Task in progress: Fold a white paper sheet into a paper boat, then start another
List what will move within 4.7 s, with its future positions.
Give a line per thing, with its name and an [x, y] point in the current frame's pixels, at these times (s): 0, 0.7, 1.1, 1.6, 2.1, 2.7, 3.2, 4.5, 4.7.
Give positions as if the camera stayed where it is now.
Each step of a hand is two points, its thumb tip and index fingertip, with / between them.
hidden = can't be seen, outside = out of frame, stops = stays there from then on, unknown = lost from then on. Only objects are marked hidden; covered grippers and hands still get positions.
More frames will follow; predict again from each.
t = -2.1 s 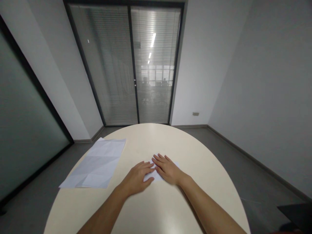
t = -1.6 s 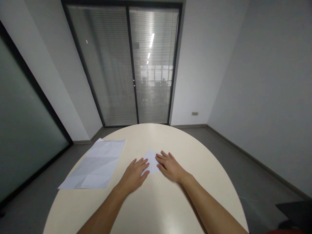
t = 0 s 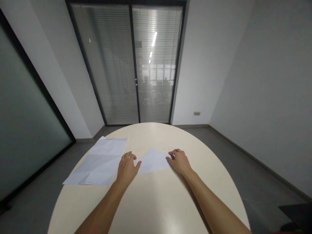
left hand: [138, 161]/[136, 160] [138, 161]/[136, 160] [138, 161]/[137, 159] [139, 161]/[138, 161] [139, 161]/[140, 163] [145, 163]/[143, 165] [146, 165]/[146, 165] [150, 171]/[150, 163] [150, 170]/[150, 164]
right hand: [168, 157]/[169, 154] [169, 157]/[169, 158] [169, 157]/[170, 159] [169, 157]/[170, 159] [169, 157]/[171, 159] [169, 157]/[170, 159] [170, 157]/[170, 156] [168, 160]/[167, 161] [165, 166]/[167, 163]

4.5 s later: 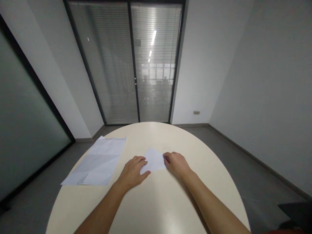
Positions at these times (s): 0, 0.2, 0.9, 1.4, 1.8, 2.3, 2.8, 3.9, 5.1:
left hand: [148, 171]/[148, 164] [148, 171]/[148, 164] [148, 169]/[148, 163] [143, 165]/[145, 163] [140, 166]/[144, 157] [141, 165]/[144, 158] [140, 163]/[142, 157] [143, 166]/[149, 165] [146, 166]/[149, 160]
right hand: [167, 160]/[166, 160] [163, 166]/[166, 163] [163, 168]/[165, 164] [163, 162]/[163, 160] [166, 164]/[164, 157] [167, 161]/[166, 160] [166, 159]/[166, 160] [165, 159]/[160, 153] [160, 169]/[155, 166]

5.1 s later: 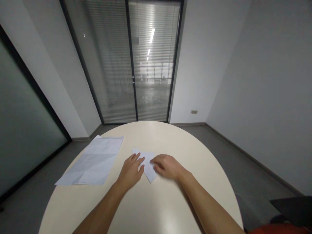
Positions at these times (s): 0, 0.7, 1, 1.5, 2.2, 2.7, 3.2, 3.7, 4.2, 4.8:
folded white paper: [148, 164] [148, 165] [148, 164] [148, 162] [148, 159] [149, 159] [149, 158] [149, 155] [151, 157] [150, 159]
left hand: [142, 165]/[145, 158] [148, 174]/[149, 162] [148, 174]/[148, 163] [147, 171]/[149, 161] [147, 167]/[148, 163] [141, 165]/[146, 165] [140, 159]/[142, 159] [136, 160]/[136, 154] [147, 169]/[151, 163] [146, 172]/[153, 168]
right hand: [156, 167]/[151, 165] [156, 164]/[153, 160] [155, 167]/[152, 163] [156, 168]/[153, 166] [155, 166]/[151, 167] [155, 170]/[149, 158] [159, 156]/[157, 156] [162, 155]/[159, 151] [161, 157]/[157, 155] [154, 163]/[150, 159]

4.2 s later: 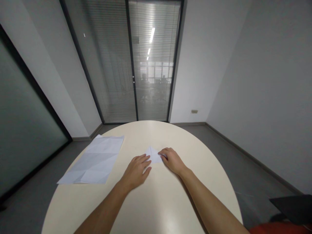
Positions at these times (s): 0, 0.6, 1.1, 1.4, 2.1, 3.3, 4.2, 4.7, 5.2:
left hand: [149, 168]/[152, 163] [148, 171]/[154, 167] [149, 171]/[156, 170] [149, 170]/[156, 168] [148, 168]/[151, 162] [147, 166]/[150, 161] [148, 167]/[149, 158] [148, 167]/[149, 158] [136, 158]/[136, 152]
right hand: [163, 156]/[158, 154] [155, 162]/[151, 158] [156, 164]/[152, 157] [158, 160]/[156, 154] [162, 156]/[164, 151] [165, 156]/[165, 149] [164, 156]/[161, 149] stops

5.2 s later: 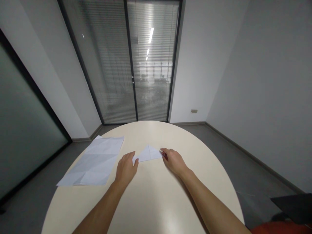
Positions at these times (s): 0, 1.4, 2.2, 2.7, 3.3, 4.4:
left hand: [136, 159]/[136, 153] [136, 159]/[137, 161] [137, 162]/[139, 163] [137, 161]/[140, 161] stops
right hand: [164, 156]/[161, 150] [163, 157]/[160, 153] [163, 157]/[160, 157] [163, 155]/[161, 157] [163, 156]/[161, 155] [164, 155]/[165, 158]

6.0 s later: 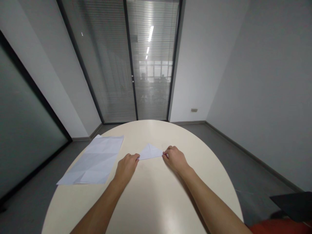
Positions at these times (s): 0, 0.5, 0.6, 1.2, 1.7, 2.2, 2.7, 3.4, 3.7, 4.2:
left hand: [137, 159]/[139, 157] [137, 159]/[138, 158] [137, 159]/[138, 158] [137, 158]/[138, 158] [136, 158]/[138, 157] [136, 157]/[138, 156] [140, 159]/[142, 155] [139, 156]/[142, 153] [143, 162]/[147, 155] [146, 166]/[151, 161]
right hand: [164, 154]/[164, 156] [165, 155]/[165, 156] [165, 155]/[164, 155] [163, 153]/[164, 155] [163, 151]/[163, 151] [165, 150]/[162, 149] [163, 147]/[160, 146] [153, 160]/[150, 159] [152, 167]/[150, 166] [153, 166]/[150, 167]

